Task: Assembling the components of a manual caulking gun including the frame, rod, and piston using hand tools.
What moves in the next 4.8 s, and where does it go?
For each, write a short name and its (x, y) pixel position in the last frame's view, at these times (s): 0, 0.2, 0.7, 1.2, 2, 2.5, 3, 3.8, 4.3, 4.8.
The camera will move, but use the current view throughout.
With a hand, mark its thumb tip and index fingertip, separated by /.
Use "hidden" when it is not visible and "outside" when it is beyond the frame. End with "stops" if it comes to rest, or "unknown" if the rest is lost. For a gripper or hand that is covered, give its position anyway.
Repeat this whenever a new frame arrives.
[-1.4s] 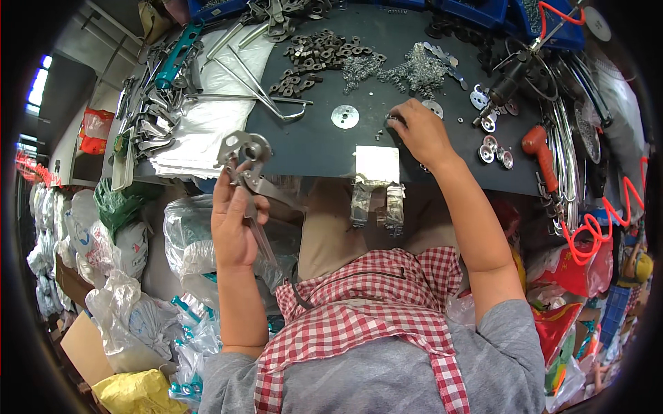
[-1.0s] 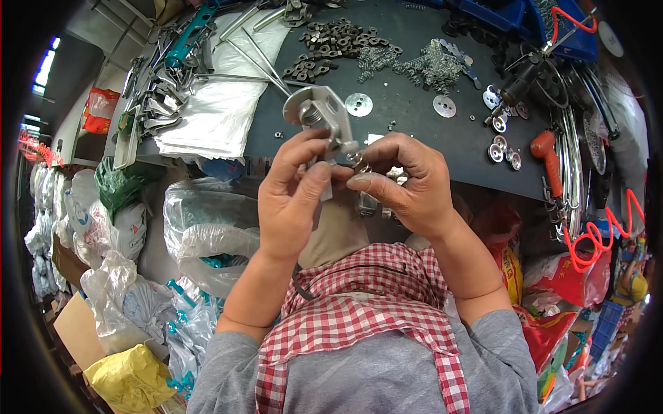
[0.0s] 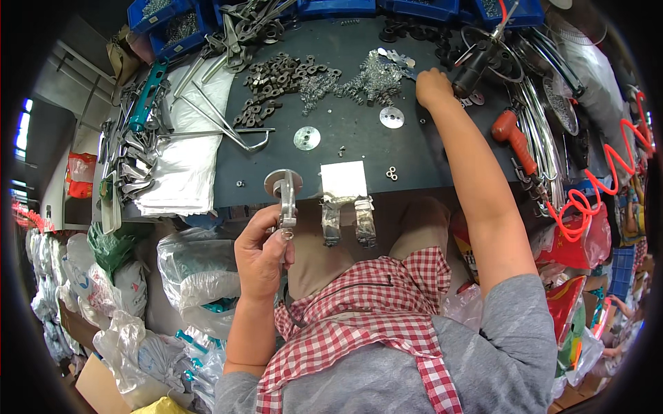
metal caulking gun frame: (287, 202) (283, 198) (284, 180) (279, 188) (266, 229) (249, 233) (263, 219) (338, 232) (360, 241) (366, 249)
small coil spring: (287, 234) (283, 226) (287, 201) hidden hidden hidden hidden hidden hidden hidden
flat silver release plate: (410, 73) (418, 73) (301, 235) (286, 233) (266, 231) (249, 236) (263, 227) (337, 247) (356, 258) (361, 263)
dark metal drive plate: hidden hidden hidden hidden hidden (286, 112) (299, 188) (344, 212) (381, 226) hidden
left hand: (282, 231)/(283, 209) (280, 222)/(283, 203) (287, 210)/(283, 191) (280, 219)/(280, 197) (269, 246)/(262, 214) (252, 256)/(245, 220) (261, 251)/(256, 198) (336, 278)/(324, 224) (359, 294)/(347, 229) (360, 295)/(347, 228)
right hand: (421, 83)/(423, 78) (424, 85)/(432, 80) (330, 264)/(326, 254) (303, 253)/(294, 250) (294, 221)/(282, 215) (287, 116)/(293, 104) (306, 184)/(303, 187) (347, 223)/(337, 206) (383, 245)/(380, 225) (533, 210)/(538, 207)

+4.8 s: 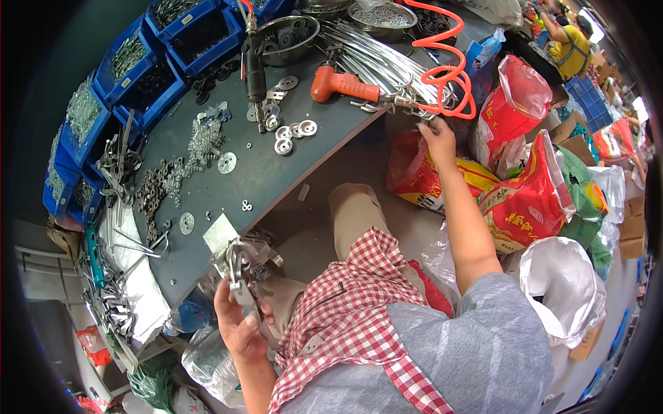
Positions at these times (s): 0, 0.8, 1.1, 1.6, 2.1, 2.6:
metal caulking gun frame: (239, 283) (208, 265) (177, 269) (178, 271) (178, 276) (188, 280)
flat silver release plate: (242, 294) (212, 270) (203, 281) (201, 282) hidden hidden
steel push rod: (399, 91) (282, 262) (259, 257) (230, 268) (215, 289) (224, 300)
silver compression spring: hidden hidden hidden hidden (195, 156) (153, 263)
left hand: (250, 319)/(223, 275) (219, 291)/(199, 257) (208, 287)/(169, 273) (209, 297)/(176, 272) (201, 301)/(179, 274) (206, 301)/(198, 274)
right hand: (424, 123)/(430, 117) (327, 269)/(308, 255) (303, 264)/(278, 249) (249, 277)/(236, 270) (201, 153)/(198, 149) (162, 263)/(136, 242)

